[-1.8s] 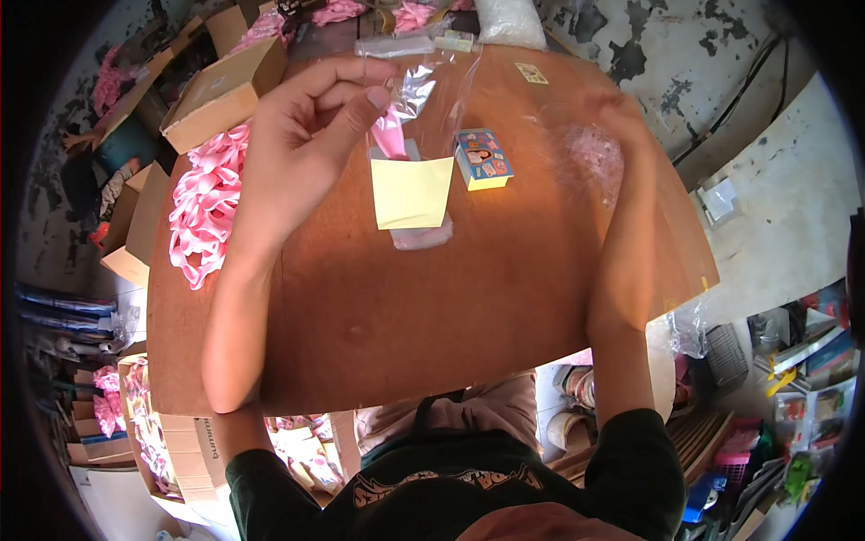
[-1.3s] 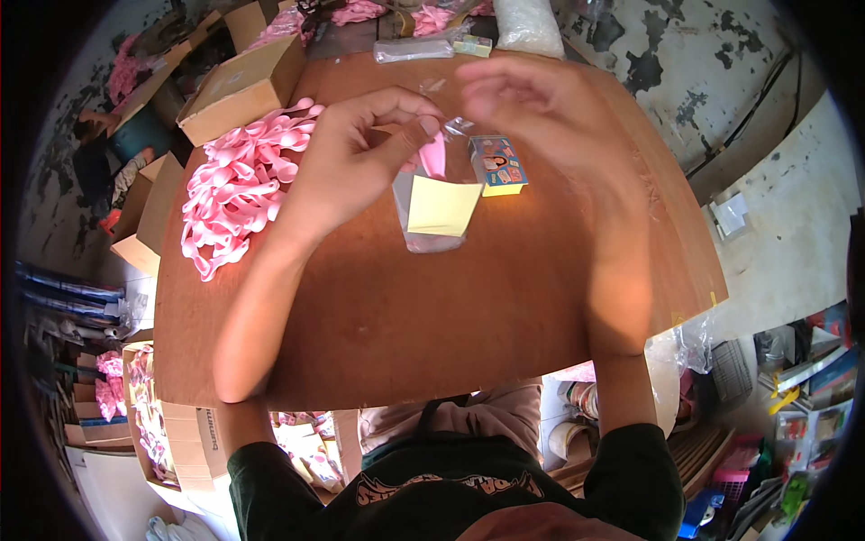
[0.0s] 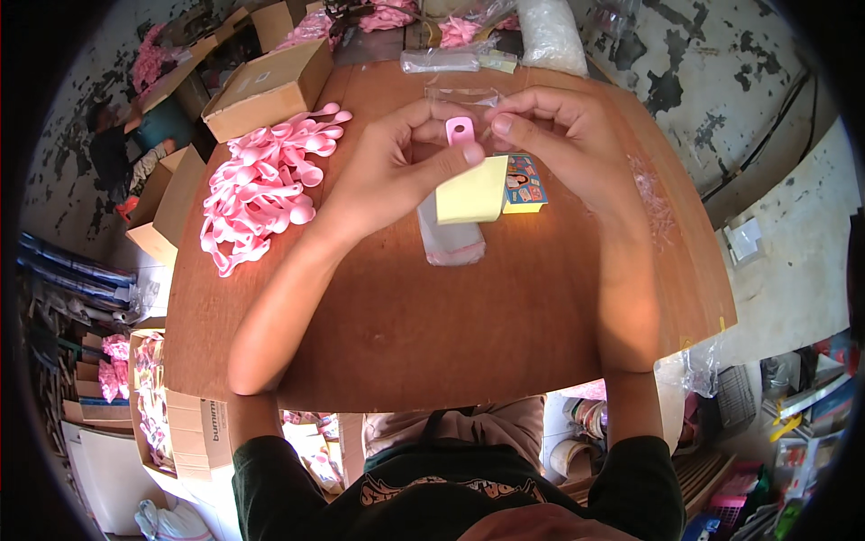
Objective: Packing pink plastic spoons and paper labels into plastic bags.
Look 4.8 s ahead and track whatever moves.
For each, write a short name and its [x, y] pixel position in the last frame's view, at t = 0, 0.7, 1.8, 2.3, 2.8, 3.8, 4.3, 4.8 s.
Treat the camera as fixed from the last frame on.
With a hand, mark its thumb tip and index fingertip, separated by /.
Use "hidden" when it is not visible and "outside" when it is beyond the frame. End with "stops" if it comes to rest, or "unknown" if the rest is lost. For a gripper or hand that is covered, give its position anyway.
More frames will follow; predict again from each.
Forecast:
clear bag packed with pink spoon and label: [470, 168] [463, 180] [450, 183] hidden hidden hidden hidden hidden
pile of pink plastic spoons: [264, 183] [264, 183] [264, 183] [264, 183] [264, 183] [264, 183] [265, 151] [276, 150]
left hand: [478, 151]/[482, 124] [433, 108]/[449, 94] [425, 134]/[431, 117] [119, 159]/[138, 83] unknown
right hand: [498, 125]/[486, 114] [511, 116]/[494, 103] [498, 139]/[486, 121] [505, 131]/[504, 103] [452, 202]/[453, 194] [467, 232]/[468, 229] [463, 236]/[463, 233] [462, 237]/[463, 233]

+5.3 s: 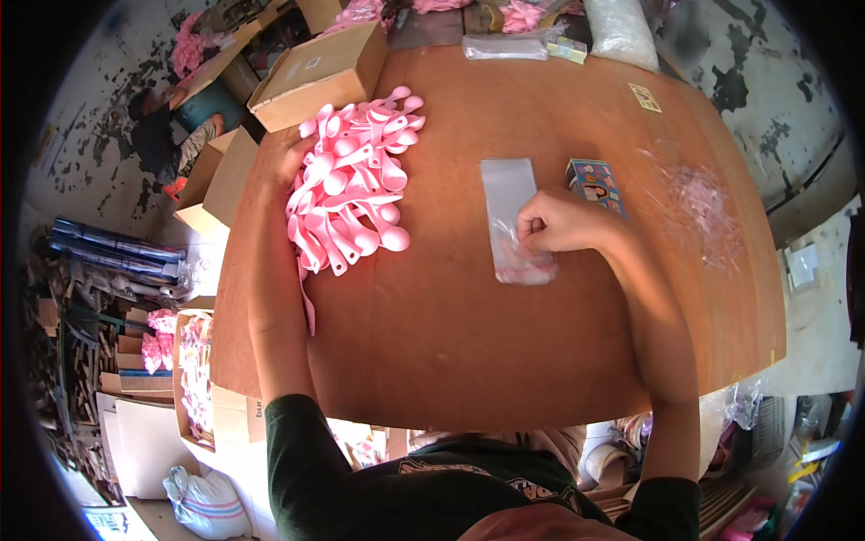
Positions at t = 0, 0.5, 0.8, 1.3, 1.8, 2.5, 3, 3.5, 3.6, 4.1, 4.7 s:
pile of pink plastic spoons: [351, 176] [401, 197] [419, 196] [416, 200] [412, 202] [401, 206] [428, 241] stops
clear plastic bag: [515, 233] [515, 230] [518, 229] [512, 230] [534, 207] [551, 225] [536, 233] [559, 148] [551, 146] [535, 158] [535, 189]
yellow-backed paper label: hidden hidden hidden hidden hidden hidden hidden [597, 188] [593, 187] [646, 124] [603, 150]
left hand: [316, 135]/[321, 116] [349, 141]/[347, 127] [355, 140]/[356, 135] [348, 135]/[353, 129] [313, 114]/[312, 106] [402, 332]/[416, 279] [539, 274]/[560, 206] [544, 164]/[550, 104] [537, 162]/[541, 101] [516, 171]/[514, 111] [546, 199]/[543, 124]
right hand: [530, 246]/[530, 243] [524, 247]/[526, 242] [523, 249]/[522, 241] [518, 246]/[520, 238] [549, 223]/[547, 223] [562, 235]/[563, 232] [559, 251]/[560, 245] [609, 212]/[607, 193] [612, 210]/[608, 190] [688, 140]/[680, 128] [666, 143]/[658, 130]

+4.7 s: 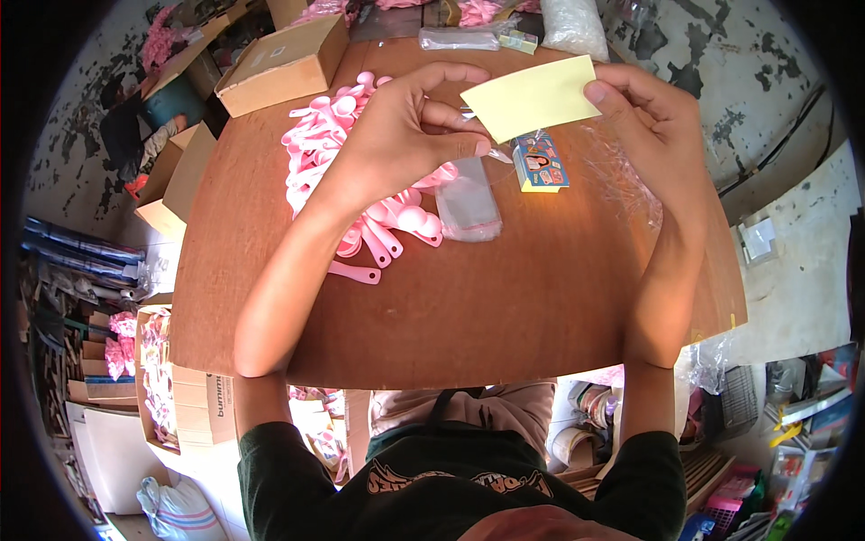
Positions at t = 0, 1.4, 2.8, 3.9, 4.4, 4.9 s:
clear plastic bag: [473, 138] [477, 170] [484, 172] [414, 121] [400, 117] [404, 120]
yellow-backed paper label: [532, 99] [474, 185] [473, 183] [400, 146] [384, 146] [384, 149]
pink plastic spoon: hidden hidden hidden hidden [420, 184] [544, 82]
left hand: [483, 145]/[481, 84] [500, 154]/[508, 116] [487, 168]/[496, 145] [451, 115]/[455, 85] [431, 102]/[437, 75] [431, 114]/[437, 93]
right hand: [588, 88]/[582, 80] [532, 164]/[519, 150] [543, 165]/[531, 158] [515, 128]/[499, 98] [427, 188]/[418, 176] [551, 78]/[548, 75]

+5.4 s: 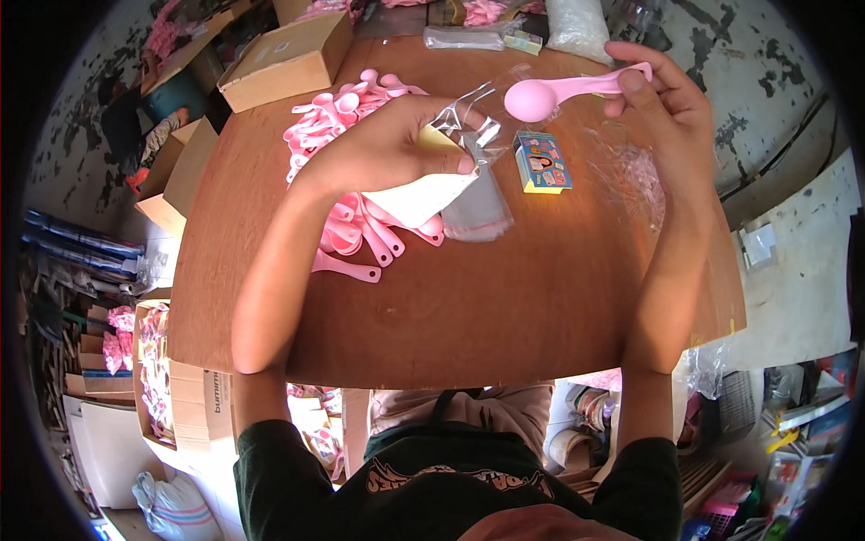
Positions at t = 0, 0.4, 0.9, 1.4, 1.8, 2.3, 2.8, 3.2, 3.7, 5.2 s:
clear plastic bag: [439, 160] [453, 162] [460, 171] [493, 127] [496, 186] [484, 204] [479, 202] [487, 191] [487, 221] [491, 163]
yellow-backed paper label: [420, 183] [422, 187] [443, 195] [470, 142] [481, 207] [460, 229] [442, 226] [455, 224] [452, 246] [463, 199]
pink plastic spoon: [574, 89] [574, 90] [518, 120] [518, 123] [521, 186] [521, 184] [504, 202] [517, 190] [515, 218] [511, 153]
left hand: [466, 165]/[477, 131] [478, 186]/[498, 150] [498, 190]/[507, 141] [502, 148]/[498, 58] [508, 163]/[521, 128] [509, 148]/[521, 135] [487, 168]/[520, 148] [497, 154]/[521, 125] [500, 177]/[526, 150] [485, 118]/[495, 94]
right hand: [626, 70]/[608, 48] [623, 69]/[604, 43] [546, 98]/[541, 76] [556, 104]/[545, 98] [530, 131]/[521, 124] [531, 130]/[529, 109] [549, 133]/[549, 128] [658, 91]/[650, 86] [545, 151]/[555, 139] [652, 83]/[632, 71]

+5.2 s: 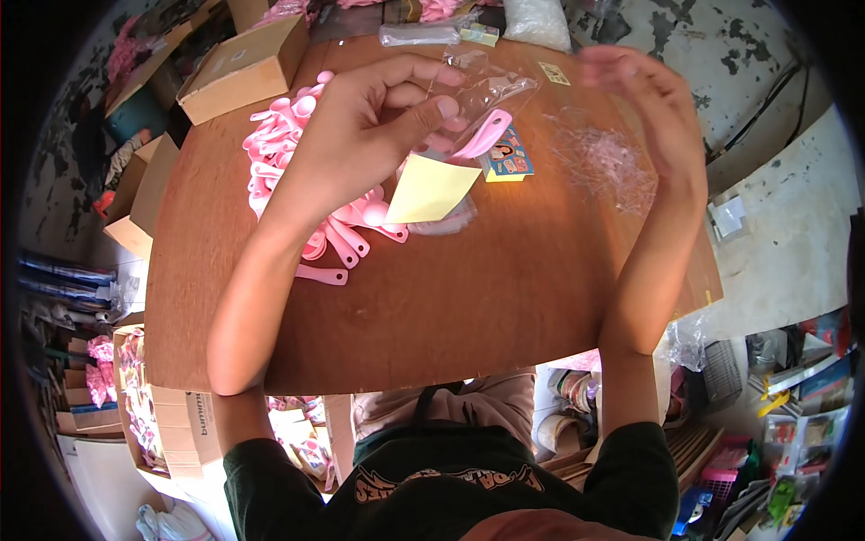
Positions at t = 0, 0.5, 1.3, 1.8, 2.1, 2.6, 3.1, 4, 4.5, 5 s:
clear plastic bag: [457, 151] [504, 152] [477, 120] [462, 135] [463, 142] [451, 150] [440, 149] [446, 147] [299, 202] hidden
yellow-backed paper label: [431, 189] [485, 175] [463, 149] [456, 161] [459, 173] [447, 175] [435, 171] [442, 171] [327, 224] hidden
pink plastic spoon: [477, 141] [524, 151] [497, 105] [487, 114] [488, 117] [480, 114] [469, 117] [474, 114] hidden hidden
left hand: [450, 107]/[459, 83] [458, 101]/[447, 39] [483, 151]/[474, 86] [446, 81]/[453, 70] [438, 74]/[445, 70] [423, 74]/[430, 63] [399, 89]/[424, 72] [420, 114]/[426, 78] [185, 158]/[195, 103] unknown
right hand: [618, 64]/[596, 54] [521, 98]/[524, 97] [523, 82]/[510, 73] [508, 92]/[498, 80] [508, 92]/[498, 79] [512, 91]/[499, 77] [507, 100]/[487, 92] [489, 123]/[484, 99] [517, 91]/[516, 47] [454, 171]/[451, 166]

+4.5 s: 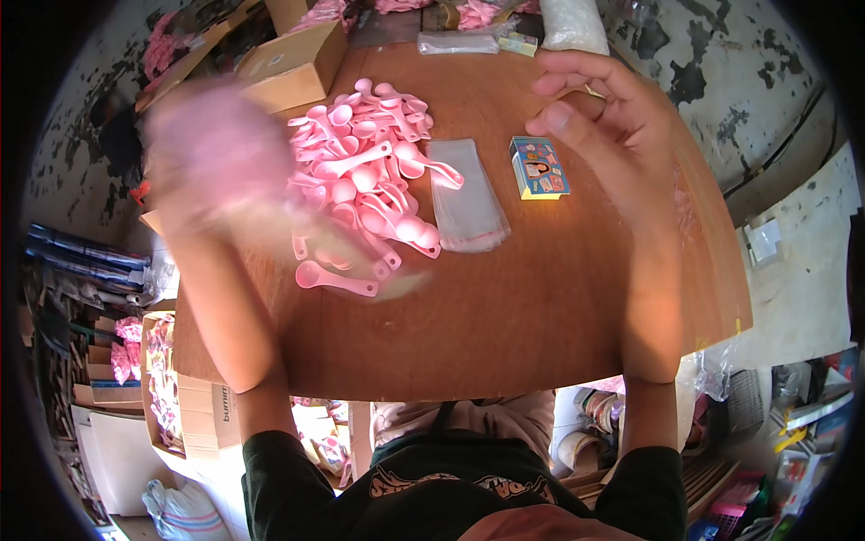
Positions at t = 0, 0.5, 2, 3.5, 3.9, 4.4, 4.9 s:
clear plastic bag: hidden hidden [452, 109] [446, 138] [447, 151] [444, 164] [447, 175]
yellow-backed paper label: hidden hidden [536, 161] [514, 110] [474, 139] [447, 177] [445, 186]
right hand: [540, 116]/[540, 66] [482, 190]/[479, 184] [556, 185]/[550, 173] [561, 97]/[554, 87] [517, 120]/[511, 107] [501, 153]/[485, 138] [500, 177]/[479, 150]

